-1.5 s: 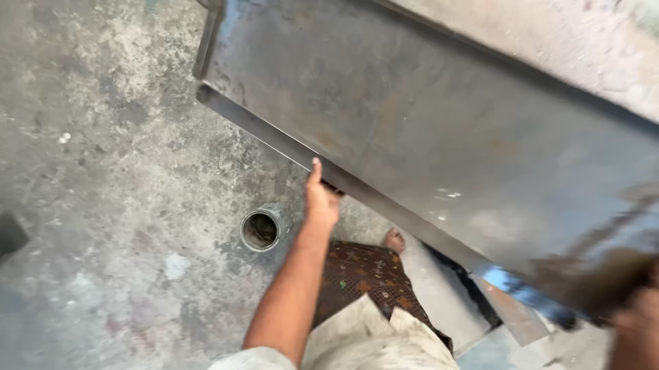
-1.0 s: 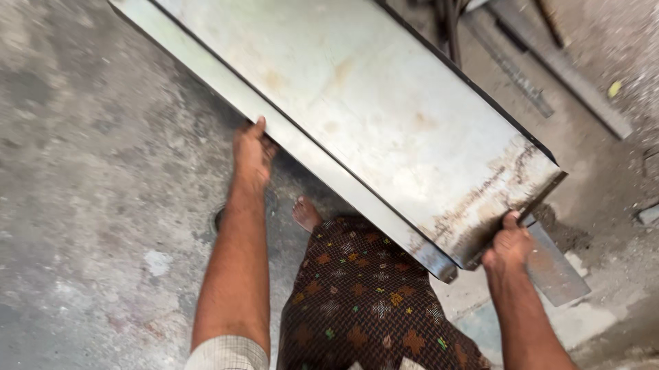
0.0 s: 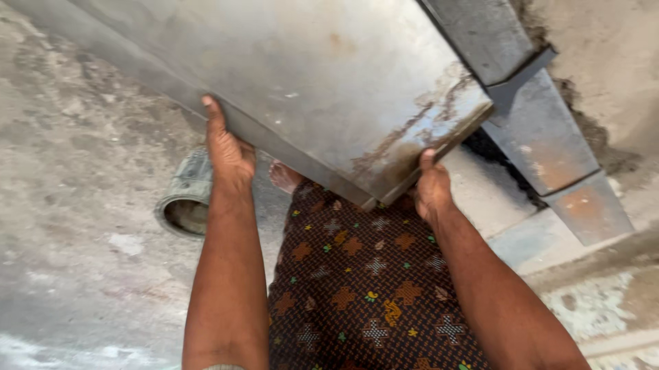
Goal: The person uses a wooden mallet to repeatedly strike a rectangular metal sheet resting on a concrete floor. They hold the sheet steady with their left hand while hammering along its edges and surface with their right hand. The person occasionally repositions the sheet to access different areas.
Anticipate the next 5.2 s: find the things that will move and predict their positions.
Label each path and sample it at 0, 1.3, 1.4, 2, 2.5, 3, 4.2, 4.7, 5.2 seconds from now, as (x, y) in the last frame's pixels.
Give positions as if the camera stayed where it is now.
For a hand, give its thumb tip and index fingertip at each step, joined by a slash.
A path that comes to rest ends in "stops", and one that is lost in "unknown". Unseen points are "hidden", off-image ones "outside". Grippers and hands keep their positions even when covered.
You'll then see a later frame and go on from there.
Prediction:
rectangular metal sheet with folded edges: (299, 51) (291, 57) (53, 253) (53, 253) (53, 253) (53, 253) (53, 253) (53, 253) outside
left hand: (206, 95)/(218, 97) (233, 130)/(255, 128) (253, 163)/(261, 159) outside outside outside outside outside (254, 105)/(201, 68)

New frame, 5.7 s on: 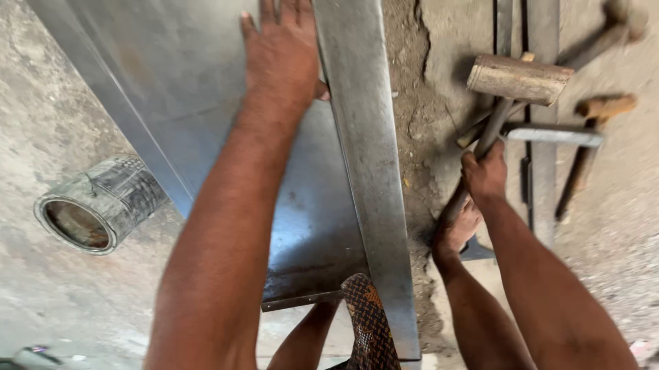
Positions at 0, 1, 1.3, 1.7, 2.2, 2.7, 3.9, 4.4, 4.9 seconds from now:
rectangular metal sheet with folded edges: (221, 108) (179, 75) (178, 67) (172, 69) (175, 61) (184, 70) (166, 65) (159, 52) (167, 45)
wooden mallet: (518, 82) outside outside outside outside outside outside outside outside
left hand: (325, 94)/outside (323, 65)/outside (328, 64)/outside (327, 71)/(322, 1) (330, 72)/outside (331, 67)/outside (327, 61)/outside (322, 48)/outside (303, 31)/outside
right hand: (468, 155)/(485, 150) outside outside outside outside outside outside outside outside

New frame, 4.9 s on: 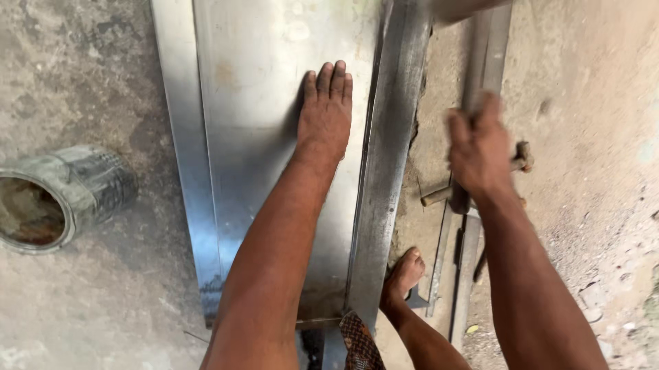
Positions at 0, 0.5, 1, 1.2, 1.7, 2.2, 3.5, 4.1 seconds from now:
rectangular metal sheet with folded edges: (270, 108) (270, 108) (272, 105) (272, 90) (279, 85) (274, 94) (289, 99) (284, 98)
wooden mallet: (484, 15) outside outside (457, 8) (543, 193) outside outside (574, 104)
left hand: (341, 114)/(352, 64) (339, 118)/(348, 71) (339, 131)/(353, 65) (339, 137)/(356, 45) (197, 163)/(143, 142) (214, 200)/(185, 167) (223, 201)/(190, 177) (221, 177)/(189, 158)
right hand: (454, 107)/(467, 97) (447, 97)/(465, 83) (446, 36)/(472, 17) (454, 52)/(478, 38) (617, 24)/(597, 37) (474, 96)/(548, 57) (510, 28)/(536, 18) (497, 159)/(526, 135)

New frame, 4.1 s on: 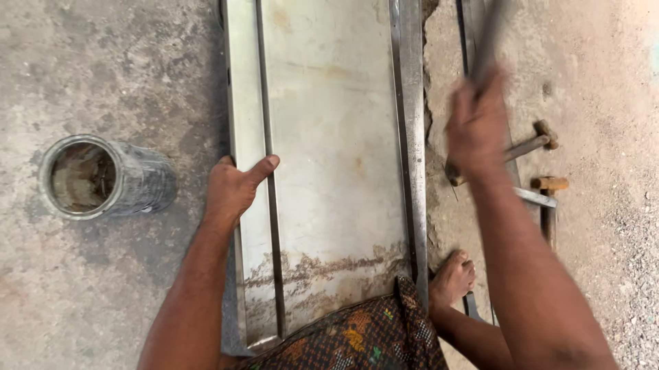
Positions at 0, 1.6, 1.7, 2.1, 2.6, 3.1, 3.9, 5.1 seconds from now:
rectangular metal sheet with folded edges: (317, 103) (315, 105) (317, 105) (316, 108) (319, 113) (317, 112) (319, 123) (321, 148)
wooden mallet: (490, 31) (531, 52) (436, 45) (427, 47) (476, 48) (442, 54) (441, 93) (440, 174)
left hand: (276, 160)/(244, 172) (272, 150)/(243, 159) (275, 154)/(241, 166) (273, 158)/(242, 169) (272, 159)/(240, 170) (273, 159)/(236, 169) (273, 160)/(238, 167) (267, 147)/(240, 153)
right hand: (466, 80)/(478, 69) (492, 98)/(503, 87) (445, 134)/(462, 118) (442, 132)/(455, 125) (455, 85)/(469, 81) (452, 131)/(463, 127) (448, 167)/(460, 163) (464, 261)/(470, 258)

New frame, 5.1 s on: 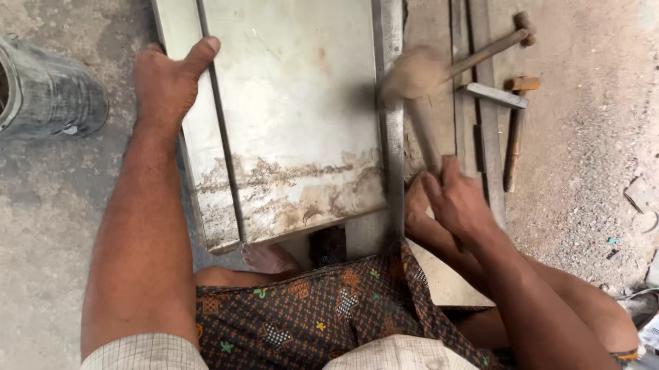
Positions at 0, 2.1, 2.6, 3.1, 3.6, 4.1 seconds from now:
rectangular metal sheet with folded edges: (280, 57) (269, 89) (274, 95) (275, 83) (276, 70) (286, 60)
wooden mallet: (414, 75) (426, 188) (460, 205) (519, 219) (438, 153) (523, 116)
left hand: (213, 51)/(182, 65) (165, 59)/(159, 55) (167, 63)/(163, 58) unknown
right hand: (440, 166)/(445, 165) (458, 278)/(445, 258) (462, 286)/(452, 265) (459, 273)/(467, 256) (443, 239)/(452, 233) (467, 218)/(475, 216)

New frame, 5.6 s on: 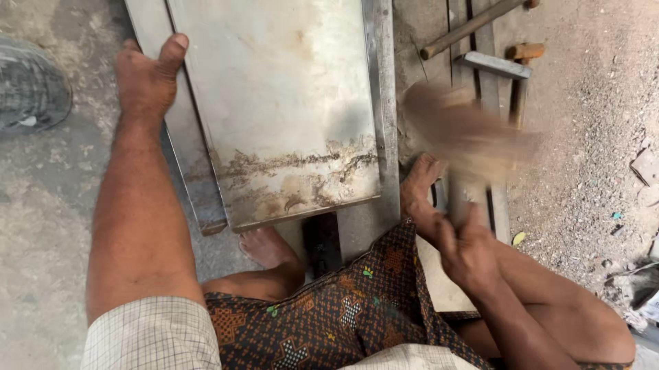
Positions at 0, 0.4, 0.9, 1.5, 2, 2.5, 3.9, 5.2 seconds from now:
rectangular metal sheet with folded edges: (266, 57) (257, 57) (246, 57) (248, 59) (259, 47) (256, 53) outside (256, 35)
wooden mallet: (465, 134) (410, 150) (410, 193) (392, 192) (458, 109) (433, 82) outside outside
left hand: (178, 53)/(127, 39) (180, 52)/(135, 43) (171, 47)/(146, 52) (177, 49)/(141, 50) (188, 56)/(154, 61) (171, 51)/(145, 62) (339, 123)/(315, 62) (343, 113)/(323, 34)
right hand: (441, 222)/(449, 210) (439, 241)/(429, 226) (433, 260)/(435, 250) (427, 261)/(433, 249) (441, 218)/(438, 202) (426, 187)/(435, 169) (481, 138)/(507, 95) (414, 92)/(435, 31)

